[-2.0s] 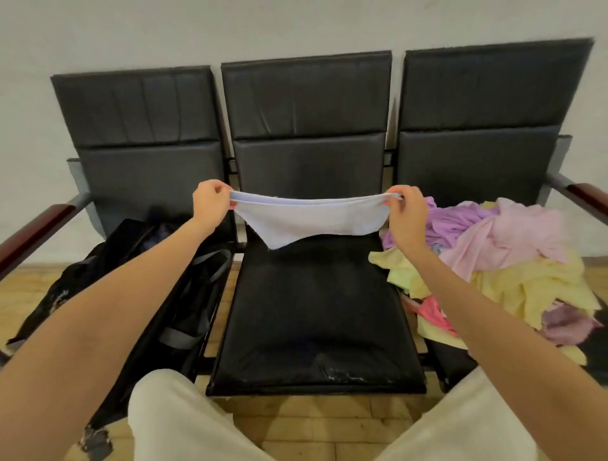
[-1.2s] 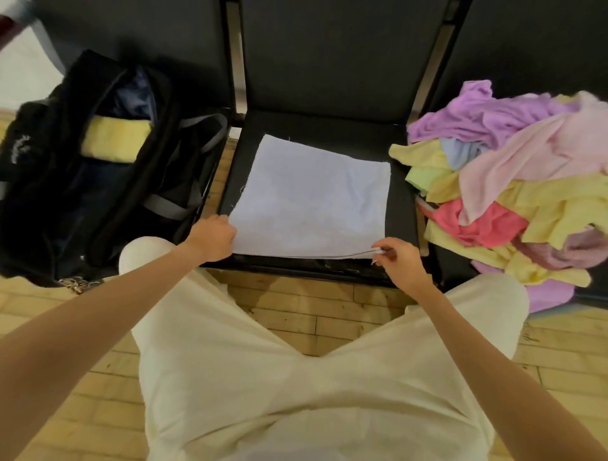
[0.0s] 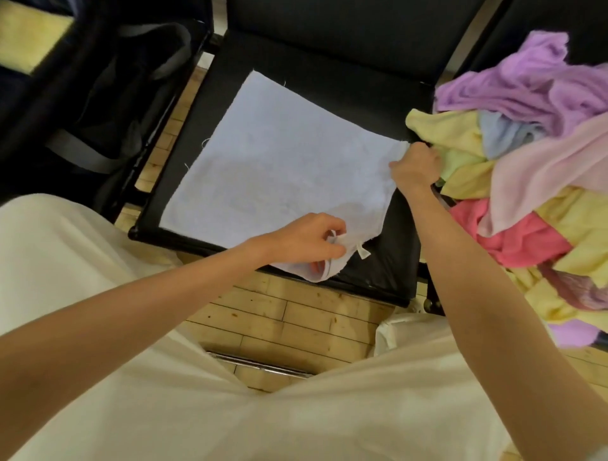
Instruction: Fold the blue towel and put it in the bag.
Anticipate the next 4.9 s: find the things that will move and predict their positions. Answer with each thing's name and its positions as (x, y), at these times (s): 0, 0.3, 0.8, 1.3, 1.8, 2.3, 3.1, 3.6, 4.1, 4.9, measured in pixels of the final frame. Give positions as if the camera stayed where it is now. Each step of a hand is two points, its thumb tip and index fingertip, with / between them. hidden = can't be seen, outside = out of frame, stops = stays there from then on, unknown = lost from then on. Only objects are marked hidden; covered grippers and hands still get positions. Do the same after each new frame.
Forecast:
light blue towel: (283, 176) (275, 176) (243, 175) (233, 172) (263, 181) (281, 193) (287, 180) (288, 180) (295, 174) (240, 150)
left hand: (342, 249)/(335, 249) (320, 252)/(316, 257) (185, 213)/(163, 220) (178, 208)/(185, 189) (228, 264)/(226, 237) (243, 235)/(244, 232) (259, 182)/(243, 162) (252, 217)/(261, 204) (262, 144)/(251, 128) (209, 127)/(195, 128)
right hand: (400, 161)/(413, 155) (387, 136)/(395, 146) (262, 79)/(264, 85) (244, 153)/(250, 145) (300, 264)/(280, 239) (325, 232)/(326, 243) (324, 194)/(337, 188) (323, 230)/(319, 216) (333, 158)/(339, 161) (262, 137)/(286, 125)

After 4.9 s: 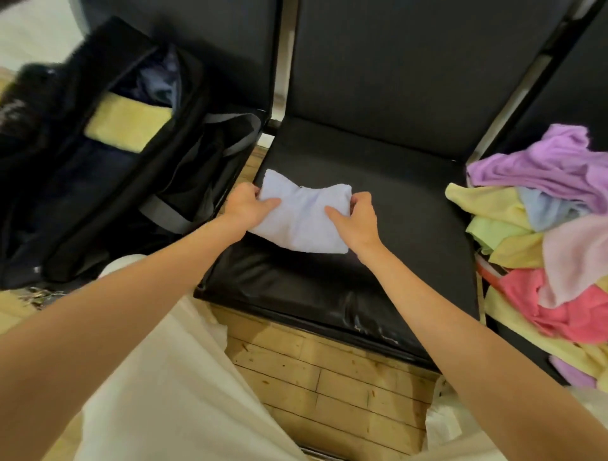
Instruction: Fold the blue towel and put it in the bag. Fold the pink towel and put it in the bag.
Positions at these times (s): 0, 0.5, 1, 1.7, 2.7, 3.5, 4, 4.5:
light blue towel: (304, 216) (148, 97) (130, 108) (116, 107) hidden hidden (121, 112) (121, 112)
light pink towel: (575, 255) (575, 255) (575, 255) (575, 255) (575, 255) outside (492, 254) (347, 260)
left hand: (278, 196)/(263, 196) (86, 77)/(81, 70) (70, 86)/(68, 77) (125, 116)/(110, 78) (581, 257)/(582, 233) outside (522, 176)/(511, 193) (303, 225)/(297, 213)
right hand: (328, 206)/(347, 196) (168, 90)/(163, 52) (142, 102)/(134, 98) (170, 97)/(181, 85) outside outside outside (440, 299)/(447, 286)

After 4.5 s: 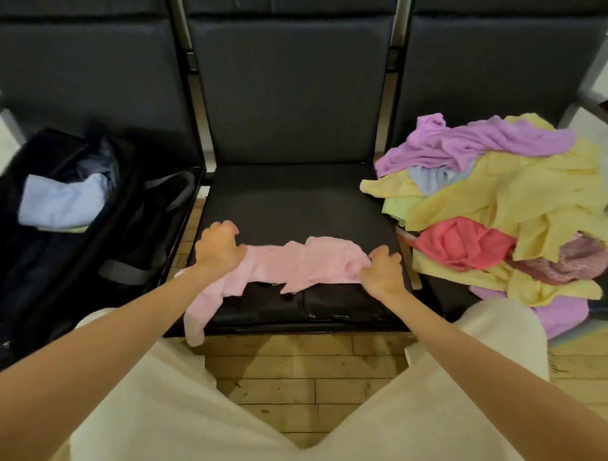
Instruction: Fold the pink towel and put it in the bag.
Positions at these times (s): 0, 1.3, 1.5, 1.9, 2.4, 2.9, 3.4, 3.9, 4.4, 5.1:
light pink towel: (290, 264) (293, 256) (283, 259) (236, 270) (257, 282) (250, 268) (248, 257) (236, 278) (225, 283) (222, 286)
left hand: (241, 244)/(235, 237) (275, 241)/(274, 239) (277, 245)/(281, 244) (234, 255)/(245, 250) (193, 217)/(197, 218) (184, 165)/(189, 167) (159, 163)/(162, 159) (126, 216)/(123, 210) (134, 222)/(133, 217) (120, 258)/(121, 255)
right hand: (367, 270)/(371, 258) (356, 285)/(358, 247) (321, 269)/(308, 228) (268, 279)/(261, 278) (278, 250)/(279, 242) (287, 235)/(286, 236) (319, 239)/(322, 251) (306, 254)/(306, 250) (266, 310)/(264, 313) (294, 283)/(298, 286)

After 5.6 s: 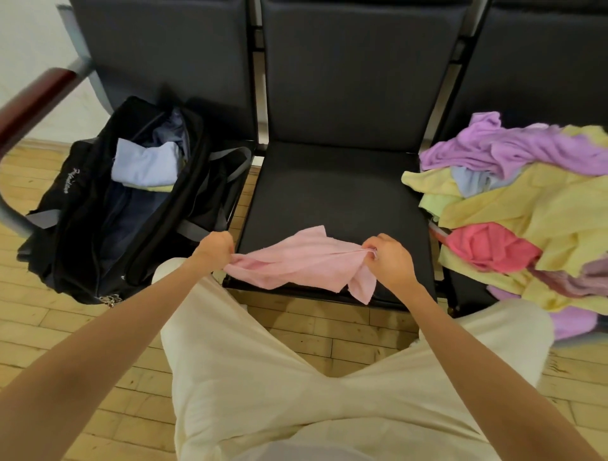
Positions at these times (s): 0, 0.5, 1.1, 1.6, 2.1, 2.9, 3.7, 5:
light pink towel: (304, 261) (324, 197) (332, 207) (349, 136) (341, 175) (329, 224) (322, 218) (294, 230)
left hand: (232, 254)/(227, 258) (213, 108)/(217, 113) (228, 135)/(226, 138) (249, 39)/(259, 40) (255, 173)/(262, 173) (313, 275)/(316, 259) (360, 258)/(361, 255) (260, 263)/(259, 265)
right hand: (370, 250)/(365, 248) (418, 185)/(416, 177) (437, 170)/(445, 157) (467, 90)/(464, 91) (424, 201)/(417, 198) (390, 272)/(388, 263) (397, 205)/(408, 202) (294, 174)/(298, 173)

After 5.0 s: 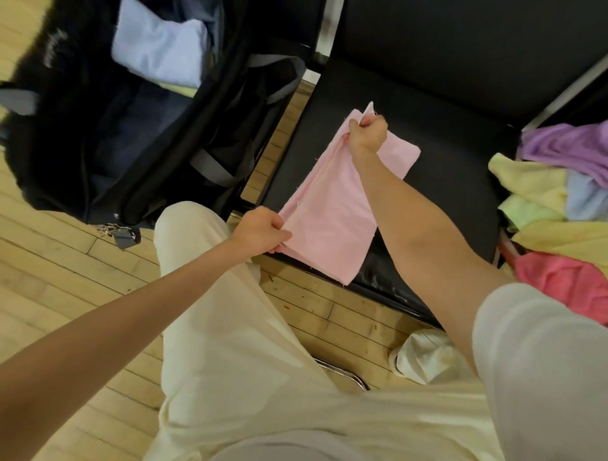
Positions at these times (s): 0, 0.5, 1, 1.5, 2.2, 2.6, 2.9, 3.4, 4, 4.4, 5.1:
light pink towel: (337, 200) (347, 188) (351, 190) (358, 209) (355, 203) (355, 202) (360, 198) (360, 196) (351, 205) (244, 110) (162, 103)
left hand: (287, 233)/(285, 235) (288, 241)/(295, 232) (318, 273)/(299, 246) (336, 253)/(330, 250) (333, 207)/(324, 188) (323, 244)/(335, 223) (339, 226)/(334, 222) (346, 170)/(328, 145) (328, 196)/(314, 187) (165, 90)/(160, 76) (92, 74)/(95, 67)
right hand: (356, 120)/(362, 121) (340, 233)/(343, 225) (368, 282)/(360, 274) (412, 257)/(422, 251) (402, 221)/(410, 218) (389, 266)/(386, 235) (403, 242)/(401, 247) (409, 190)/(419, 183) (384, 209)/(393, 211) (267, 124)/(275, 69) (159, 110)/(170, 102)

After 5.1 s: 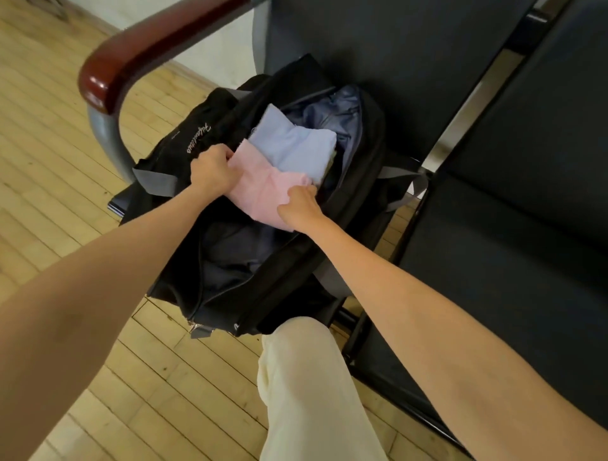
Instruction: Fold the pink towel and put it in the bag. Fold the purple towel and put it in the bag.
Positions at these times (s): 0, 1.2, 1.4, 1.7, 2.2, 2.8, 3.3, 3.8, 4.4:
light pink towel: (264, 188) (248, 180) stops
purple towel: outside outside outside outside outside outside (525, 371) (531, 386) (535, 391)
left hand: (230, 166)/(231, 159) (569, 318)/(565, 278) outside outside outside outside (427, 409)/(421, 409) outside outside
right hand: (285, 208)/(292, 199) outside outside outside outside outside outside outside outside

